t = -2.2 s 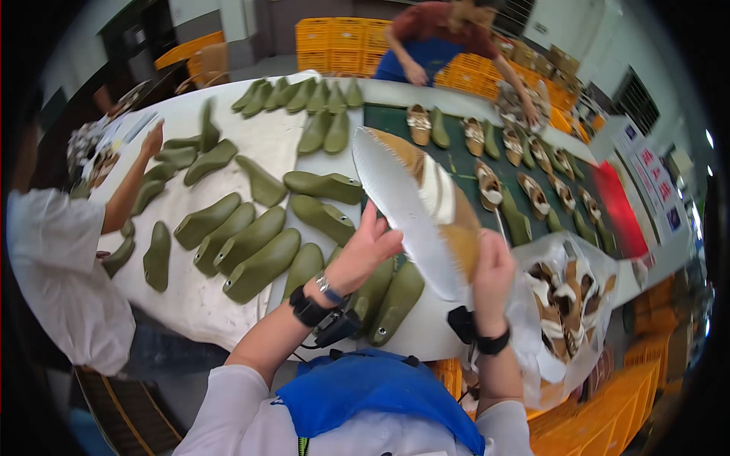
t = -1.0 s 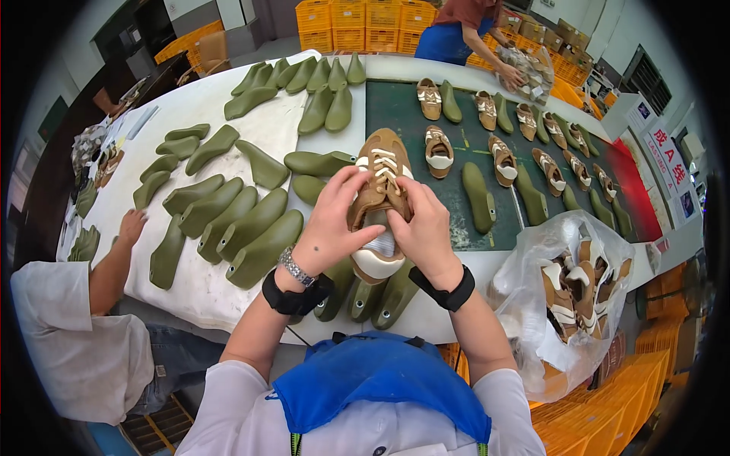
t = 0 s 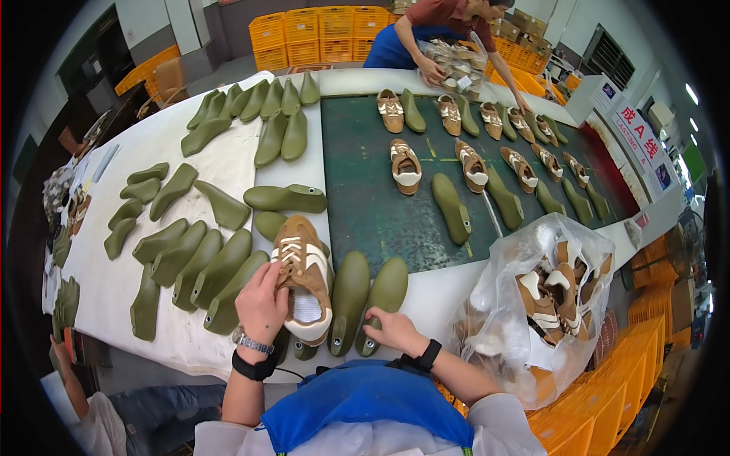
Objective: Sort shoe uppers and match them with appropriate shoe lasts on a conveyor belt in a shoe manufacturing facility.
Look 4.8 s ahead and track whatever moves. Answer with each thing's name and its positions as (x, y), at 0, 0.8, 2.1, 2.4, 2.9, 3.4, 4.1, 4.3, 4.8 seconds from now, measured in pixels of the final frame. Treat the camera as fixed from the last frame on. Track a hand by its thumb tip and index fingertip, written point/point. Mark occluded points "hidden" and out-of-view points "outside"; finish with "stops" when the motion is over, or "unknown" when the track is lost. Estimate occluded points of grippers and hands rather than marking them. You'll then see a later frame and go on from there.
brown and white laced shoe upper: (302, 277) (318, 246) (339, 171) (351, 174) stops
green plastic shoe last: (383, 299) (363, 214) (372, 236) (373, 220) (385, 221) stops
green plastic shoe last: (308, 340) (308, 340) (308, 340) (308, 340) (318, 310) (325, 307) (314, 302) stops
green plastic shoe last: (279, 323) (279, 323) (279, 323) (279, 323) (290, 320) (303, 329) (281, 313) stops
green plastic shoe last: (234, 295) (234, 295) (234, 295) (234, 295) (234, 295) (234, 295) (236, 294) (237, 290) (247, 316)
green plastic shoe last: (222, 268) (222, 268) (222, 268) (222, 268) (222, 268) (222, 268) (219, 268) (218, 267) (221, 299)
left hand: (281, 289)/(279, 265) (281, 266)/(284, 236) (306, 344)/(281, 315) (306, 341)/(284, 313) (295, 334)/(273, 311) (312, 353)/(285, 314) (234, 312)/(223, 281) (232, 304)/(218, 286) (251, 329)/(235, 322)
right hand: (366, 329)/(370, 317) (354, 237)/(350, 233) (354, 197)/(345, 183) (365, 222)/(360, 213) (326, 323)/(334, 295) (320, 334)/(327, 299) (328, 330)/(341, 296) (324, 328)/(338, 296) (341, 329)/(348, 294)

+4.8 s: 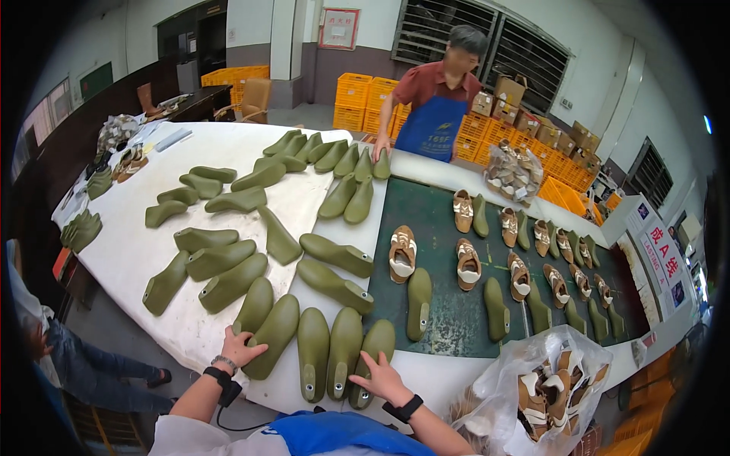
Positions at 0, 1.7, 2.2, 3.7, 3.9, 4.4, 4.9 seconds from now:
green plastic shoe last: (373, 360) (354, 358) stops
left hand: (265, 349)/(250, 337) (320, 380)/(319, 354) (317, 369)/(316, 346) stops
right hand: (350, 378)/(365, 352) (325, 386)/(331, 357) (323, 382)/(328, 353) (328, 387)/(334, 357) (325, 388)/(332, 358) (324, 388)/(331, 358) (331, 387)/(337, 361)

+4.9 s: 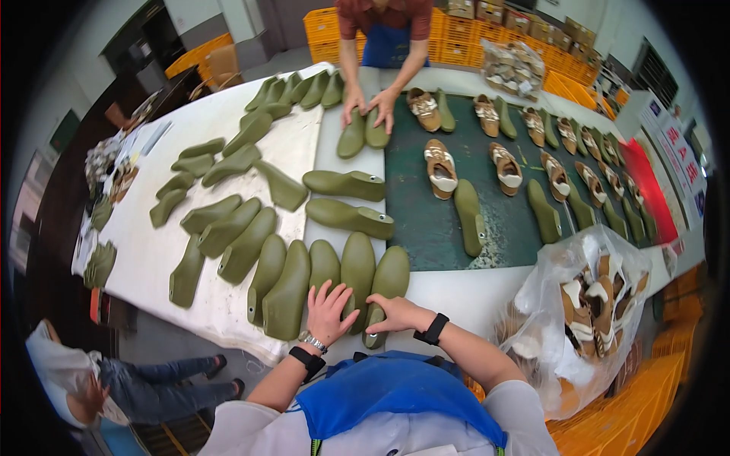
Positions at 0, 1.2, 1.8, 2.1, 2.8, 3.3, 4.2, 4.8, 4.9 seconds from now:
brown and white laced shoe upper: hidden hidden hidden hidden (579, 308) (642, 268) (343, 268) (337, 267) (329, 266)
left hand: (355, 312)/(348, 290) (365, 314)/(354, 290) (363, 317)/(353, 292) (351, 315)/(340, 290) (350, 311)/(345, 281) (350, 313)/(344, 280) (319, 276)/(346, 260) (320, 273)/(343, 259) (311, 272)/(333, 257)
right hand: (369, 332)/(370, 301) (384, 226)/(372, 197) (388, 218)/(382, 196) (575, 161)/(574, 139) (569, 323)/(582, 304) (664, 285)/(662, 261) (387, 356)/(382, 332) (674, 372)/(695, 267) (458, 263)/(431, 251)

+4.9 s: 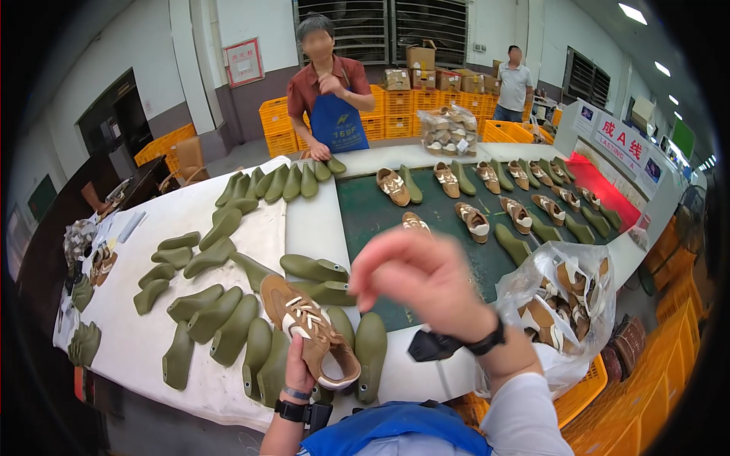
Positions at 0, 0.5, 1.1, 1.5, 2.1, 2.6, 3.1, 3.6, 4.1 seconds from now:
brown and white laced shoe upper: (309, 328) (299, 313) (311, 326) (321, 335) (322, 330) (315, 328) (310, 321) (296, 352) (315, 366)
left hand: (295, 333)/(311, 322) (306, 335)/(308, 314) (340, 362)/(325, 327) (314, 347)/(300, 307) (349, 365)/(336, 334) (323, 338)/(315, 321) (319, 331)/(305, 314) (280, 347)/(295, 338) (300, 362)/(313, 356)
right hand: (374, 275)/(358, 271) (331, 388)/(329, 356) (354, 330)/(328, 330) (350, 337)/(334, 331) (348, 333)/(326, 340) (334, 335)/(315, 332) (334, 327)/(321, 330) (366, 332)/(361, 325) (333, 288)/(334, 277)

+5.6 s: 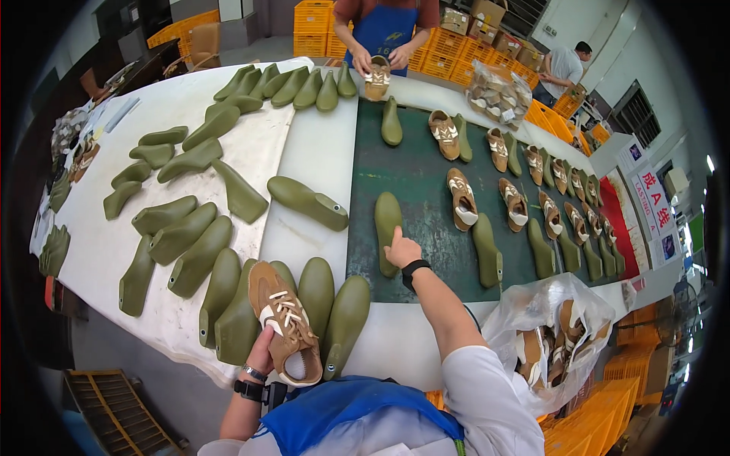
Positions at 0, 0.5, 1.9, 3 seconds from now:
brown and white laced shoe upper: (285, 321) (281, 310) (380, 181) (380, 181)
green plastic shoe last: (388, 231) (396, 242) (406, 246) (406, 246)
left hand: (267, 326)/(285, 317) (261, 312)/(283, 304) (305, 343)/(290, 323) (303, 337)/(293, 318)
right hand: (385, 250)/(399, 229) (390, 260)/(400, 236) (351, 289)/(345, 276) (318, 343)/(323, 309)

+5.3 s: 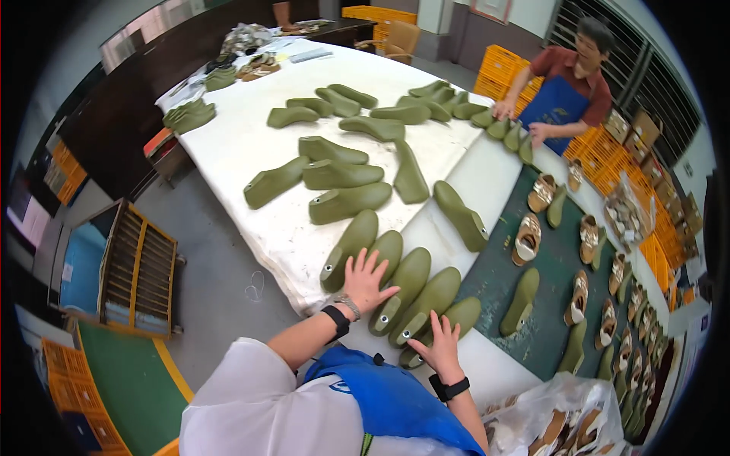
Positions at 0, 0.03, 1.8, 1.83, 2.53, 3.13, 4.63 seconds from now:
left hand: (393, 285)/(381, 256) (393, 288)/(382, 260) (396, 307)/(400, 283) (396, 307)/(399, 283) (387, 304)/(394, 282) (389, 303)/(394, 280) (387, 296)/(392, 277)

